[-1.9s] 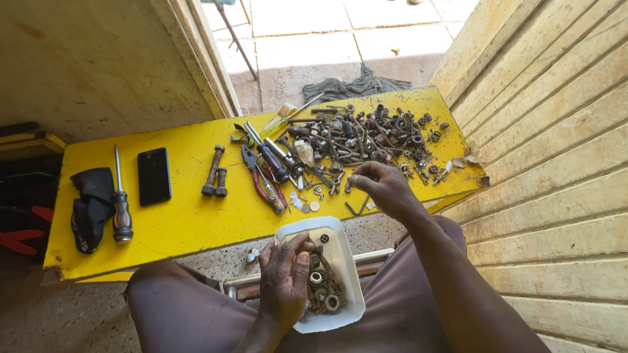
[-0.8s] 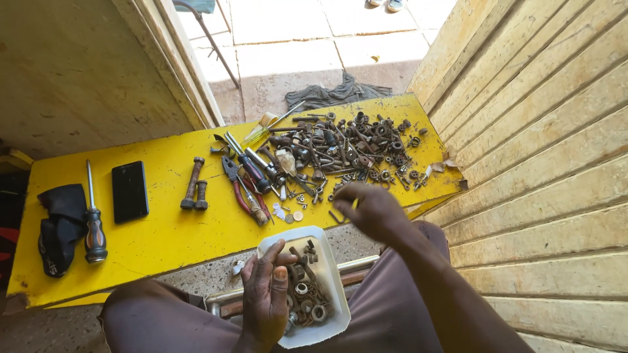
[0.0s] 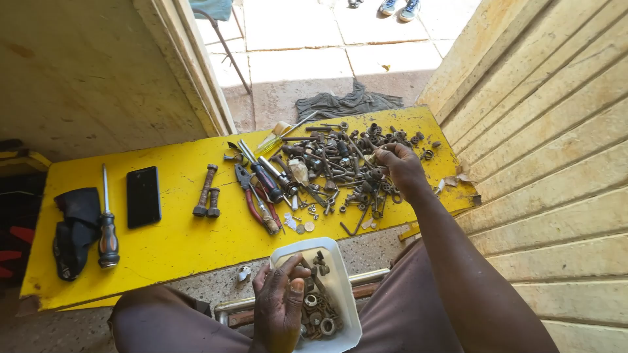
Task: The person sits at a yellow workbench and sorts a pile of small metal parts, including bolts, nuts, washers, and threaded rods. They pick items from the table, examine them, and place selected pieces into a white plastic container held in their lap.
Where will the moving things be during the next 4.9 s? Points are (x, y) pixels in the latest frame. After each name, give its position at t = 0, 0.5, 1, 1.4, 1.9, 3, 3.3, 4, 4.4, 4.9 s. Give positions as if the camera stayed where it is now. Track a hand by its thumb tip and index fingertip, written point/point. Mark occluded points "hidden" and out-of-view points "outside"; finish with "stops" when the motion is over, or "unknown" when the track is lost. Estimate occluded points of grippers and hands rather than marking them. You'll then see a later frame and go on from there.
stubby greenish bolt: hidden hidden hidden hidden hidden hidden (330, 181) (347, 226) (329, 261) hidden
left hand: (297, 280)/(301, 257) (297, 285)/(301, 261) (292, 288)/(295, 258) (290, 292)/(293, 256) (295, 286)/(299, 253) (298, 278)/(302, 250) (299, 280)/(303, 253) (301, 284)/(303, 253) stops
right hand: (380, 152)/(376, 152) (357, 165)/(367, 174) (354, 175)/(359, 184) (335, 278)/(349, 286) (324, 302)/(324, 298) (317, 170)/(322, 161) (321, 181)/(329, 179) (358, 221)/(343, 217) (329, 274)/(336, 270) (360, 177)/(360, 178)

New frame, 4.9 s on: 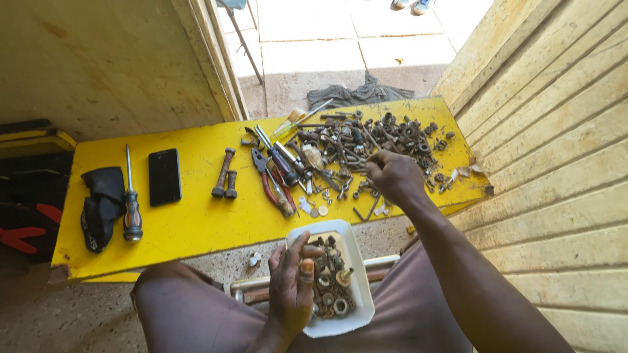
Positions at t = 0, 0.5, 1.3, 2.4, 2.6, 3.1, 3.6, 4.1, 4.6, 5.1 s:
white plastic container: (331, 278) (331, 275) (332, 275) (333, 278) (335, 277) (332, 281) (333, 278) (343, 266) stops
short rusty bolt with nut: (232, 184) (232, 184) (232, 184) (232, 184) (232, 184) (232, 184) (232, 184) (241, 176) (254, 177) (278, 198)
thick bolt with silver nuts: hidden hidden hidden (359, 130) (366, 144) (365, 198) (358, 208) (368, 223) (369, 222) (359, 221)
left hand: (307, 265)/(309, 236) (312, 260)/(311, 235) (313, 257)/(311, 234) (315, 261)/(313, 237) (319, 261)/(318, 238) (323, 267)/(320, 242) (324, 264)/(321, 240) (251, 181)/(238, 181) (255, 183)/(251, 179) (287, 205)/(286, 198)
right hand: (365, 165)/(366, 166) (339, 157)/(345, 141) (342, 139)/(345, 128) (348, 141)/(355, 119) (380, 147)/(368, 136) (377, 192)/(363, 184) (371, 214)/(359, 195) (383, 218)/(364, 204) (381, 223)/(367, 202) (370, 231)/(356, 203)

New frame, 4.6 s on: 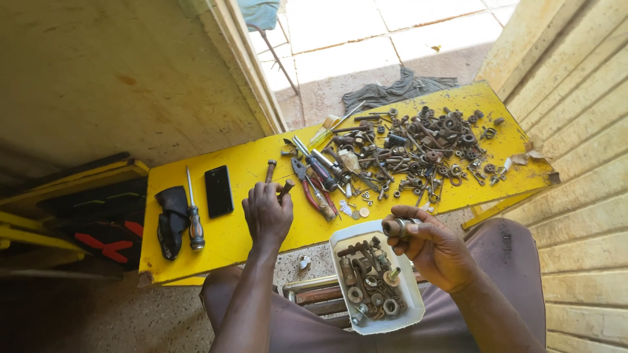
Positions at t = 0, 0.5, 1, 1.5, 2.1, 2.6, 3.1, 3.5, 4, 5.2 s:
short rusty bolt with nut: (285, 189) (305, 209) (301, 210) (304, 208) (292, 200) (280, 181) stops
thick bolt with silver nuts: (399, 227) (388, 227) (391, 221) (390, 221) (386, 226) (387, 226) (383, 226) (384, 248) (387, 240) (352, 254)
left hand: (285, 196)/(282, 192) (313, 217)/(312, 209) (295, 213)/(300, 204) (298, 212)/(303, 201) (296, 203)/(291, 195) (286, 185)/(281, 180) (285, 197)/(278, 190) (333, 234)/(329, 227) (335, 237)/(331, 228) (328, 232)/(336, 214)
right hand: (412, 228)/(397, 207) (399, 237)/(383, 209) (405, 227)/(388, 207) (403, 228)/(387, 207) (389, 243)/(384, 213) (389, 242)/(384, 216) (388, 242)/(378, 214) (402, 238)/(377, 233) (401, 230)/(376, 242) (360, 268)/(351, 248)

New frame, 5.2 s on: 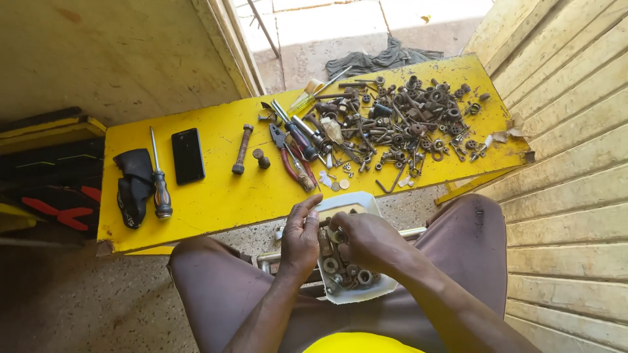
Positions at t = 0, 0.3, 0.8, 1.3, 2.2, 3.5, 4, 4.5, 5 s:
white plastic container: (352, 248) (354, 248) (348, 236) (346, 236) (348, 242) (353, 240) stops
thick bolt with silver nuts: (337, 235) (335, 231) (334, 222) (334, 222) (334, 222) (334, 222) (334, 222) hidden hidden
right hand: (344, 250)/(335, 229) (339, 242)/(333, 237) (420, 85)/(417, 82) (408, 95)/(415, 102) (391, 129)/(394, 135) (377, 245)/(396, 263) (387, 129)/(387, 132) (356, 125)/(363, 120) (369, 99)/(372, 103)

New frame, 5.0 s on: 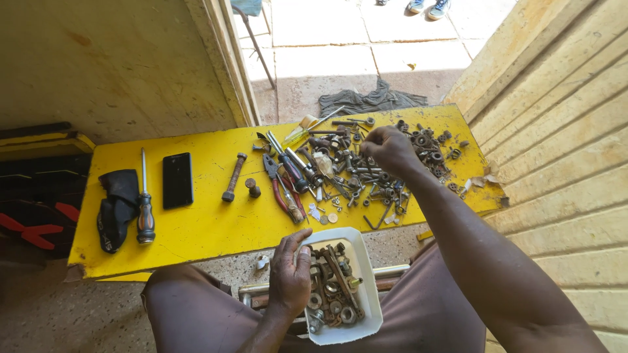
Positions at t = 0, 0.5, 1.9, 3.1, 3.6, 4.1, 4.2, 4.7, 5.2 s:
small crumpled plastic packet: (324, 164) (324, 164) (324, 164) (324, 164) (324, 164) (324, 161) (321, 160) (275, 165) (267, 166)
thin bent rusty rod: (367, 157) (369, 202) (328, 296) (328, 296) (328, 296) hidden hidden hidden hidden
right hand: (360, 147)/(363, 150) (369, 188)/(366, 192) (372, 231)/(374, 222) (351, 194)/(353, 193) (340, 187)/(349, 189) (323, 171)/(334, 164) (319, 164)/(329, 166) (278, 173)/(287, 171) (316, 176)/(327, 185)

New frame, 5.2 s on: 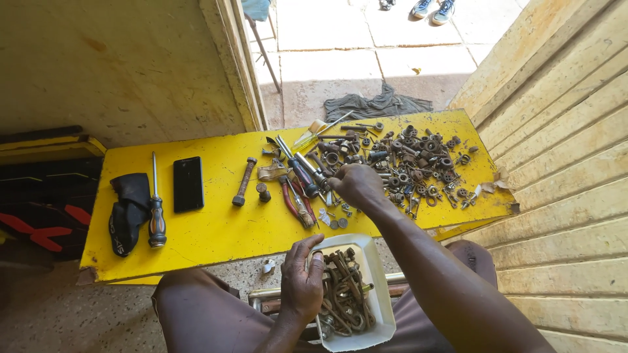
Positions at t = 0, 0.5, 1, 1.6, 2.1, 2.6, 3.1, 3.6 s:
long shiny bolt with nuts: (311, 170) (313, 167) (337, 162) (360, 256) (362, 256) (359, 256) (360, 285) hidden
left hand: (316, 254)/(321, 235) (317, 254)/(321, 235) (318, 254)/(323, 237) (350, 275)/(340, 248) (351, 272)/(349, 256) (351, 269)/(348, 251) (317, 240)/(326, 220) (321, 246)/(328, 227)
right hand: (324, 179)/(336, 189) (319, 173)/(330, 186) (362, 171)/(359, 168) (385, 252)/(375, 236) (384, 255)/(370, 233) (388, 245)/(378, 239) (354, 247)/(352, 243) (353, 279)/(346, 278)

